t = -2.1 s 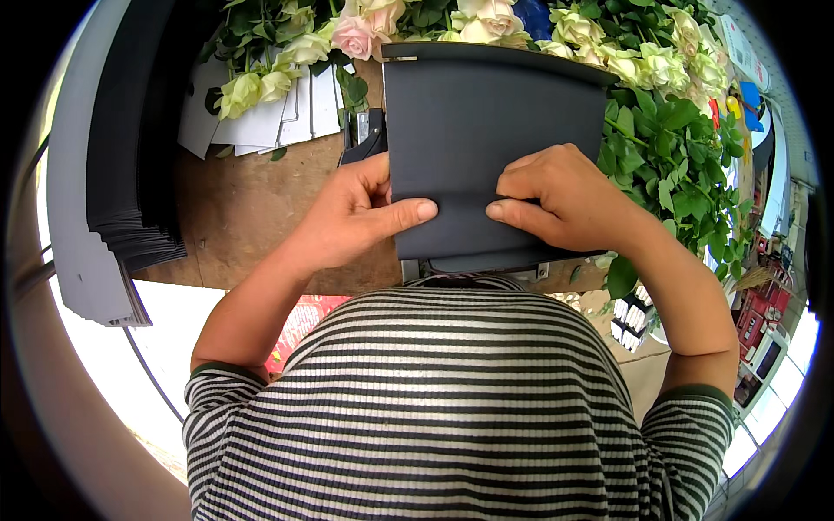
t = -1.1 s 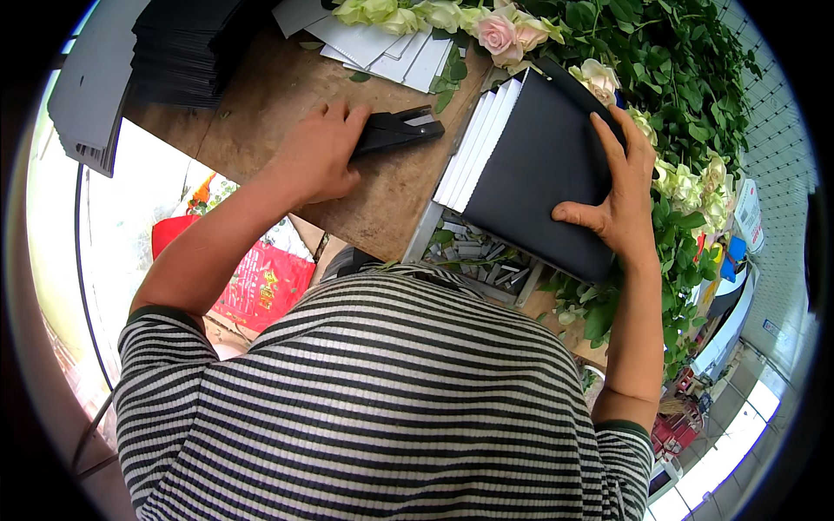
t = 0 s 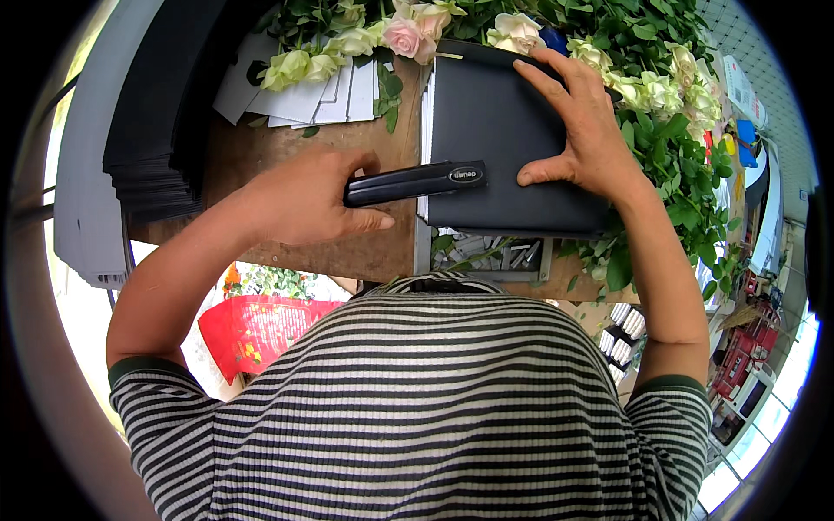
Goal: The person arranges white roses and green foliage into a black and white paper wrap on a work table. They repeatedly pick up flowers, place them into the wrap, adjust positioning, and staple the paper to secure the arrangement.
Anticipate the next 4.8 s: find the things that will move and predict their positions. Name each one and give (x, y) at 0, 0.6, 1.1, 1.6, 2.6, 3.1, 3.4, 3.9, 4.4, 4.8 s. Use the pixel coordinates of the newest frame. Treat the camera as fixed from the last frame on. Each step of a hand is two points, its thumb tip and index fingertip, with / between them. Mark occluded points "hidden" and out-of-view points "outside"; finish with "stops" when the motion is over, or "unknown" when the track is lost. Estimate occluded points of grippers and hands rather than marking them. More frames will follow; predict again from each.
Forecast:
rose bouquet wrapped in black paper: (534, 143) (530, 142) (534, 138) (535, 137) (538, 145) (594, 140) (568, 170) (568, 156) (574, 156) (562, 151)
black stapler: (414, 181) (344, 110) (391, 76) (355, 114) (340, 191) (500, 92) (614, 102) (620, 197) (599, 194) (687, 185)
left hand: (376, 222)/(367, 178) (288, 111)/(335, 75) (357, 77)/(368, 40) (309, 115)/(338, 69) (297, 213)/(308, 159) (515, 176)/(503, 105) (550, 219)/(548, 125) (526, 225)/(541, 175) (530, 229)/(545, 175) (528, 221)/(544, 160)
right hand: (520, 179)/(518, 67) (526, 185)/(526, 65) (526, 187)/(529, 68) (530, 184)/(531, 62) (520, 171)/(515, 64) (534, 163)/(535, 86) (586, 161)/(580, 89) (629, 232)/(611, 187) (603, 226)/(596, 186) (672, 220)/(666, 164)

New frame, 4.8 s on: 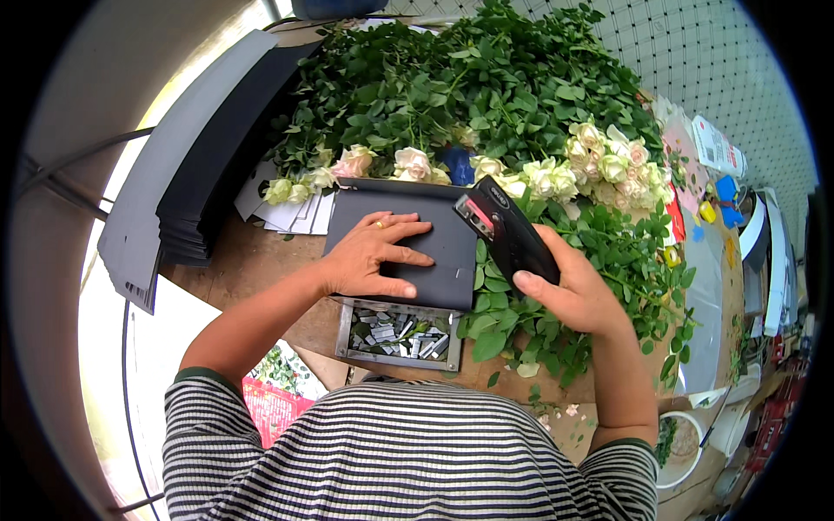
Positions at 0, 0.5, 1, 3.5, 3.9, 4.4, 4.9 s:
rose bouquet wrapped in black paper: (437, 245) (416, 240) (440, 258) (697, 300) (703, 307) (711, 331) (711, 331)
black stapler: (508, 234) (301, 251) (305, 272) stops
black corrugated wrapping sheet: hidden hidden hidden (577, 124) (226, 143) (218, 144) (273, 172)
left hand: (409, 301)/(429, 255) (311, 251)/(299, 225) (355, 284)/(361, 281) (685, 460)/(705, 441) (214, 219)/(196, 201) (176, 181)/(167, 183) (282, 340)/(277, 344)
right hand: (518, 276)/(511, 229) (410, 314)/(416, 302) (413, 314)/(425, 309) (707, 335)/(708, 338) (731, 307)/(734, 309) (481, 173)/(482, 148) (350, 133)/(340, 106)

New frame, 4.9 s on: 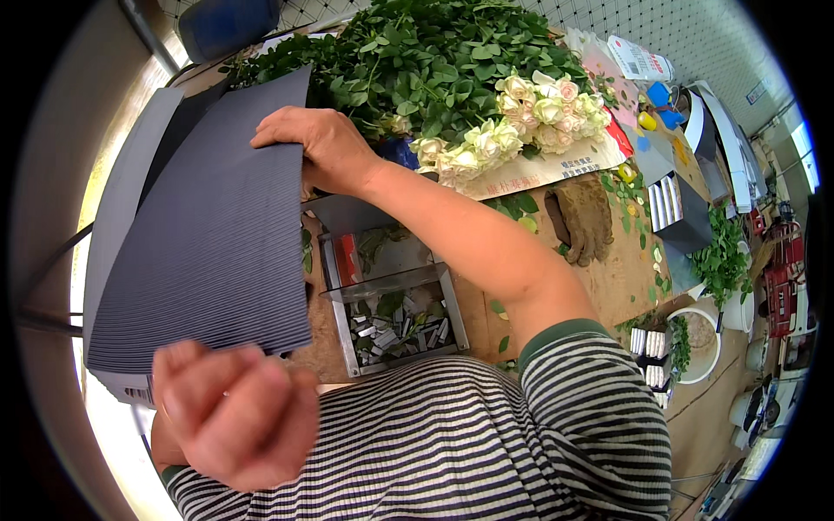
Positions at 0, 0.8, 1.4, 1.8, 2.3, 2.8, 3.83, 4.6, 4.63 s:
black corrugated wrapping sheet: (215, 234) (389, 213) (392, 218) (374, 227) (381, 241) stops
long white paper strip: (124, 182) (124, 182) (92, 289) (103, 254) (71, 239) (337, 10) (343, 210) (325, 211) (329, 201)
left hand: (301, 400)/(301, 408) (336, 264)/(324, 257) (154, 366)/(111, 348) (121, 374)/(85, 344) (114, 284)/(93, 231) (299, 136)/(292, 61) (368, 322)/(360, 301) (372, 295)/(366, 248) (372, 286)/(365, 233)
right hand: (273, 166)/(256, 142) (461, 256)/(444, 248) (487, 252)/(483, 226) (495, 233)/(477, 210) (440, 64)/(430, 14) outside (401, 293)/(402, 294) (384, 315)/(390, 289) (386, 316)/(391, 290)

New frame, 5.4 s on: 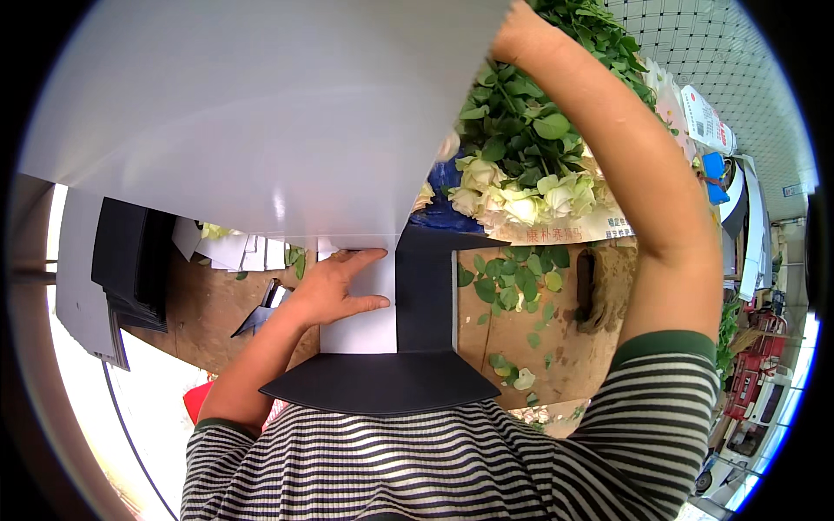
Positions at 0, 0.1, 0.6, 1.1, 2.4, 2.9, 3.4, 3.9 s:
long white paper strip: (345, 195) (344, 193) (356, 197) (361, 225) (369, 218) stops
cream rose with leafy stem: hidden hidden (703, 158) (450, 325) (445, 342) (388, 348) (375, 354) (407, 346)
white rose with leafy stem: hidden hidden hidden hidden hidden (415, 304) (415, 326) (418, 321)
left hand: (385, 304)/(379, 254) (385, 305)/(381, 250) (386, 304)/(384, 247) (359, 257)/(377, 270) (360, 354)/(362, 335) (344, 351)/(362, 337) (353, 342)/(356, 304) (364, 360)/(372, 325)
right hand: (424, 16)/(381, 18) (440, 31)/(408, 25) (709, 171)/(701, 147) (513, 331)/(501, 323) unknown

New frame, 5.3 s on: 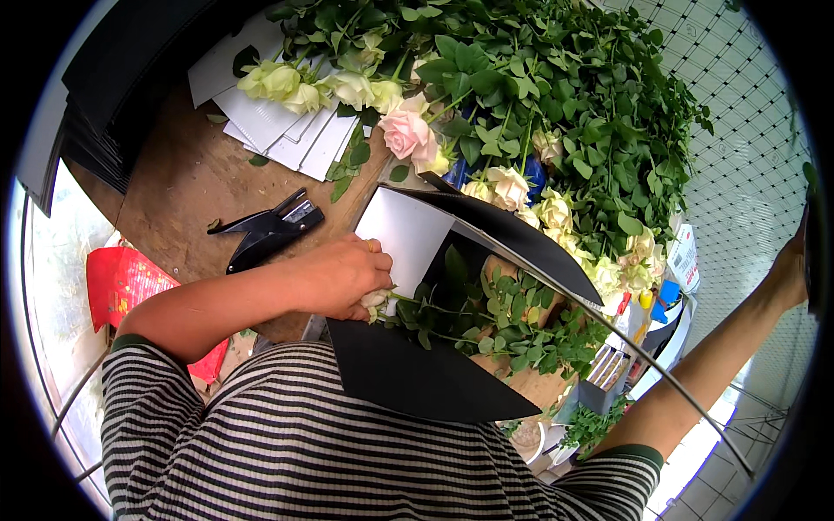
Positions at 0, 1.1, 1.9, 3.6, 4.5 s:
cream rose with leafy stem: (430, 332) (405, 324) (423, 335) (417, 331) (410, 326)
white rose with leafy stem: (463, 313) (414, 307) (455, 321) (442, 312) (425, 303)
cream rose with leafy stem: hidden (440, 276) (468, 307) (454, 294) (425, 264)
blush white rose with leafy stem: hidden hidden hidden (780, 243) (498, 279)
left hand: (358, 314)/(382, 286) (355, 310)/(378, 283) (376, 305)/(390, 272) (376, 299)/(390, 266) (376, 296)/(390, 262)

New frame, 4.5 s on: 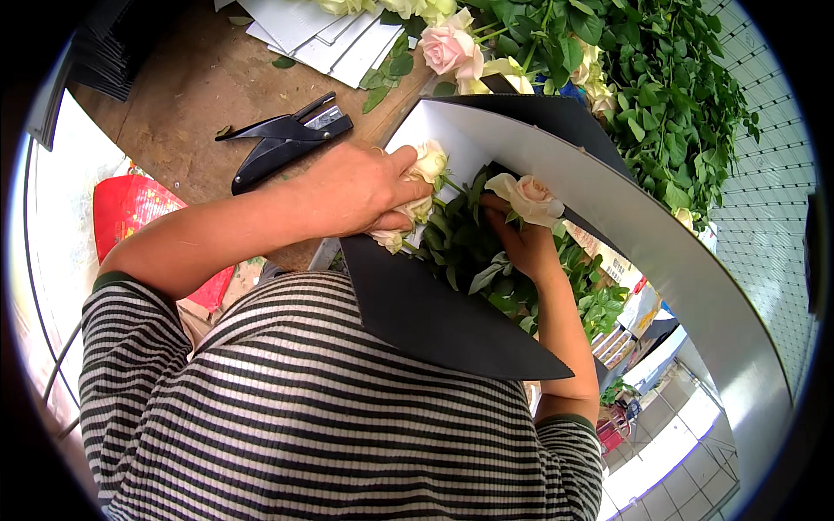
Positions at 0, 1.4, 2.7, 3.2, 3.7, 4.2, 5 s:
long white paper strip: (554, 159) (554, 159) (412, 267) (420, 288) (413, 287) (420, 298) (437, 315)
cream rose with leafy stem: (463, 195) (454, 214) hidden hidden hidden hidden hidden
blush white rose with leafy stem: (534, 228) (487, 183) hidden hidden hidden hidden hidden
white rose with leafy stem: hidden hidden hidden (566, 32) hidden hidden (486, 286)
left hand: (402, 225)/(424, 188) (403, 226)/(420, 192) (395, 172)/(411, 153) (410, 234)/(417, 229) (403, 234)/(418, 229) (402, 229)/(421, 226) (406, 260)/(413, 239)
right hand: (492, 216)/(485, 199) (480, 177)/(465, 152) (458, 306)/(435, 273) (562, 247)/(536, 219) unknown

